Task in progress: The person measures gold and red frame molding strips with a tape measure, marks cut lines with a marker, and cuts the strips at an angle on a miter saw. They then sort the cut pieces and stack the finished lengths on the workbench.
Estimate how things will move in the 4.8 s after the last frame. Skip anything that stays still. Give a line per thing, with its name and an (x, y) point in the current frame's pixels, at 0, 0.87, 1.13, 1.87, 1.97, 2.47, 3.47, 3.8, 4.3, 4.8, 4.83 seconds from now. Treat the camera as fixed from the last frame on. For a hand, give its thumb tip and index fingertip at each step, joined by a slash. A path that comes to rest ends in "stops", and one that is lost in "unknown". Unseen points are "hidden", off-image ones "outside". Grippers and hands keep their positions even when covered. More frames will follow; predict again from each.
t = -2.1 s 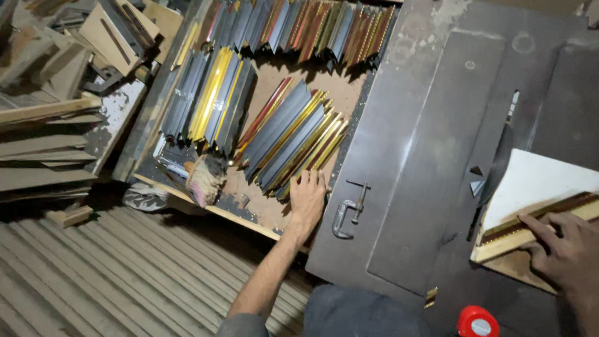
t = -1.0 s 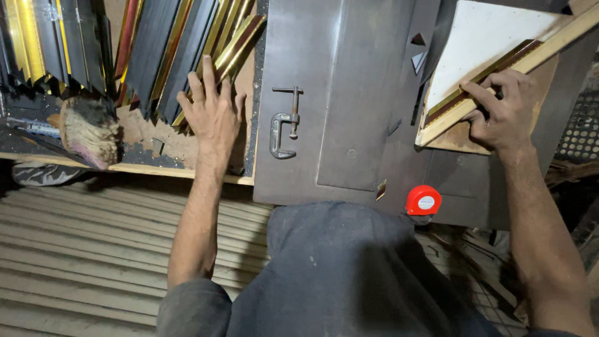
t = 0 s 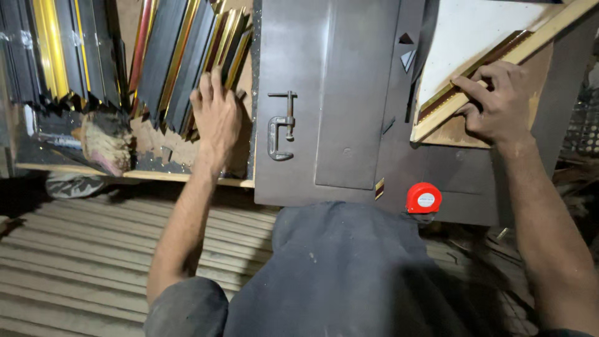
wooden miter sled with diagonal fence: (483, 75) (481, 71) (476, 86) (484, 71) (486, 62) (476, 35) (466, 45) (467, 45) (493, 47) (482, 44) (487, 52)
gold and red molding strip: (474, 75) (469, 70) (461, 79) (450, 58) (451, 51) (437, 29) (428, 39) (428, 39) (466, 47) (444, 37) (447, 51)
bunch of mitered molding strips: (189, 64) (194, 58) (231, 81) stops
left hand: (237, 93)/(227, 94) (131, 27)/(102, 14) unknown
right hand: (457, 98)/(449, 76) (453, 98)/(443, 70) (459, 100)/(445, 73) (471, 60)/(472, 53) (473, 53)/(473, 49) (473, 30)/(471, 30) (467, 36)/(469, 37) (464, 38)/(469, 36) (476, 55)/(470, 41) (482, 32)/(466, 26) (478, 48)/(464, 41)

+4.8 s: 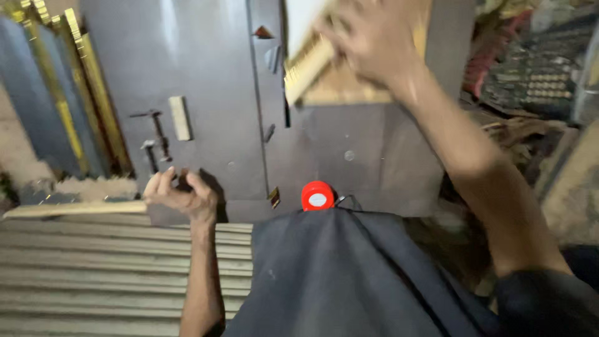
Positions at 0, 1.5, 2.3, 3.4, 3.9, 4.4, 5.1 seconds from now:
wooden miter sled with diagonal fence: (351, 39) (356, 102) (352, 89) (356, 100) (360, 90) (350, 98) (355, 100)
gold and red molding strip: (309, 42) (341, 87) (347, 89) (356, 92) (217, 153) (215, 171) (215, 171)
metal C-clamp: (154, 143) (154, 143) (154, 143) (154, 143) (154, 143) (150, 148) (399, 128)
small wooden block: (180, 118) (342, 181) hidden hidden hidden hidden hidden
left hand: (186, 173)/(171, 169) (315, 145)/(310, 119) (324, 140)/(312, 117) (346, 107)/(336, 101) (222, 172)/(210, 163) (148, 172)/(134, 174) (367, 128)/(362, 127)
right hand: (341, 36)/(324, 28) (340, 173)/(340, 155) unknown

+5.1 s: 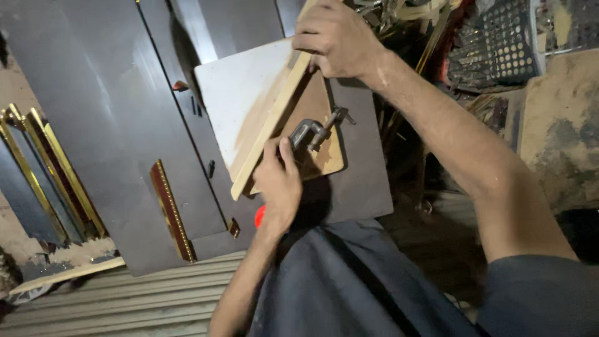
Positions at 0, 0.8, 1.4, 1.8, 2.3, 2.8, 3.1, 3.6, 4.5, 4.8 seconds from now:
wooden miter sled with diagonal fence: (273, 117) (271, 115) (274, 112) (271, 114) (270, 113) (271, 115) (270, 113) (257, 123) (256, 117) (263, 124)
metal C-clamp: (315, 132) (308, 144) (335, 99) (306, 42) (316, 61) (320, 62) (325, 69) (304, 77) (292, 73) (303, 73)
left hand: (282, 139)/(283, 139) (308, 70)/(290, 48) (309, 70)/(292, 45) (309, 71)/(291, 43) (308, 75)/(287, 30) (306, 74)/(283, 36) (306, 75)/(283, 39) (297, 76)/(279, 56) (290, 78)/(274, 59) (303, 75)/(287, 55)
right hand: (310, 42)/(296, 43) (306, 89)/(299, 89) (336, 102)/(336, 89) (314, 56)/(316, 34) (320, 80)/(316, 51) (359, 71)/(354, 77) (359, 68)/(352, 65) (330, 111)/(325, 105) (333, 86)/(330, 74) (340, 110)/(336, 95)

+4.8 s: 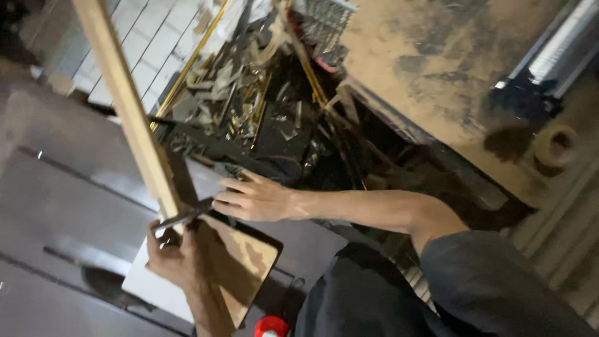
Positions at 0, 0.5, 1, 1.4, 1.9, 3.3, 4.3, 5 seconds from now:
wooden miter sled with diagonal fence: (201, 267) (206, 258) (207, 257) (207, 255) (205, 257) stops
metal C-clamp: (189, 215) (193, 204) (193, 205) (200, 201) (197, 200) (202, 197) stops
red tape measure: (271, 328) (271, 328) (271, 328) (271, 328) (271, 328) (269, 319) outside outside
left hand: (188, 220)/(166, 219) (196, 219)/(154, 217) (204, 213)/(160, 206) (205, 209)/(166, 203) (193, 216)/(167, 198) (280, 314)/(263, 303) outside outside
right hand: (238, 210)/(224, 206) (232, 189)/(228, 197) (229, 186)/(221, 196) (223, 173)/(220, 178) (212, 166)/(213, 168) (310, 156)/(311, 165) (274, 233)/(281, 233) (263, 247)/(274, 243)

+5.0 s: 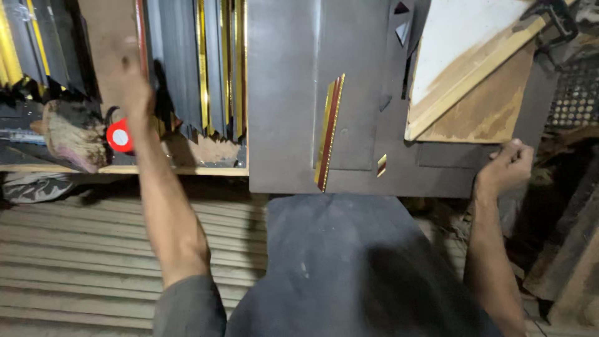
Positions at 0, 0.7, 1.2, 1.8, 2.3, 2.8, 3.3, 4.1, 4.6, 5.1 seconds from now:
wooden miter sled with diagonal fence: (473, 73) (473, 73) (473, 73) (473, 73) (473, 73) (473, 73) (473, 73) (473, 73) (479, 74) (493, 40)
bunch of mitered molding strips: (192, 66) (241, 63) (238, 58) (257, 60) (275, 55) stops
gold and red molding strip: hidden hidden hidden hidden (287, 15) (331, 33) (313, 63) (464, 103) (472, 72) (494, 39)
left hand: (143, 46)/(124, 42) (220, 57)/(179, 45) (223, 54)/(180, 31) (299, 80)/(281, 56) (284, 54)/(285, 32) (348, 33)/(339, 33) (326, 50)/(334, 55) (413, 135)/(411, 125) (410, 119)/(401, 114) (348, 133)/(324, 131)
right hand: (525, 129)/(510, 137) (522, 131)/(507, 143) (522, 138)/(505, 146) (509, 144)/(494, 152) (505, 144)/(491, 153) (505, 142)/(492, 151) (500, 147)/(488, 155) (458, 109)/(465, 90) (456, 97)/(445, 80) (468, 52)/(472, 33)

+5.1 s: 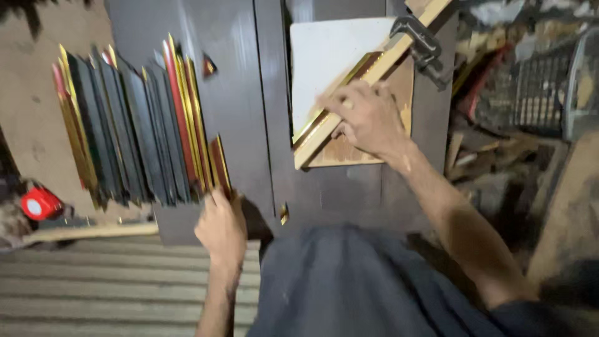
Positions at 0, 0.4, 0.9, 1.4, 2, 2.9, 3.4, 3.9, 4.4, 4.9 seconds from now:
wooden miter sled with diagonal fence: (352, 94) (354, 113) (354, 113) (354, 113) (348, 109) (354, 110) (353, 111) (348, 108) (357, 102) (355, 112)
gold and red molding strip: (222, 178) (237, 180) hidden hidden hidden hidden hidden hidden hidden hidden
gold and red molding strip: (337, 100) (345, 159) (320, 226) (331, 230) stops
gold and red molding strip: hidden hidden hidden (178, 120) (321, 130) (335, 120) (327, 222) stops
gold and red molding strip: hidden hidden hidden hidden hidden (190, 107) (310, 169) (336, 110) (341, 108) (314, 217)
gold and red molding strip: hidden hidden hidden hidden hidden hidden hidden hidden (177, 131) (251, 142)
left hand: (238, 189)/(215, 189) (247, 207)/(243, 192) (259, 202)/(253, 191) (173, 145)/(171, 149) (283, 168)/(276, 158) (200, 155)/(188, 152) (281, 190)/(277, 178) (293, 160)/(288, 151) (185, 157)/(166, 156) (237, 174)/(229, 160)
right hand: (329, 107)/(326, 90) (358, 151)/(357, 140) (339, 217)/(334, 211) (344, 206)/(342, 195) (328, 113)/(329, 108) (342, 128)/(329, 113) (308, 186)/(306, 172) (334, 150)/(323, 126) (340, 123)/(330, 105) (319, 199)/(311, 188)

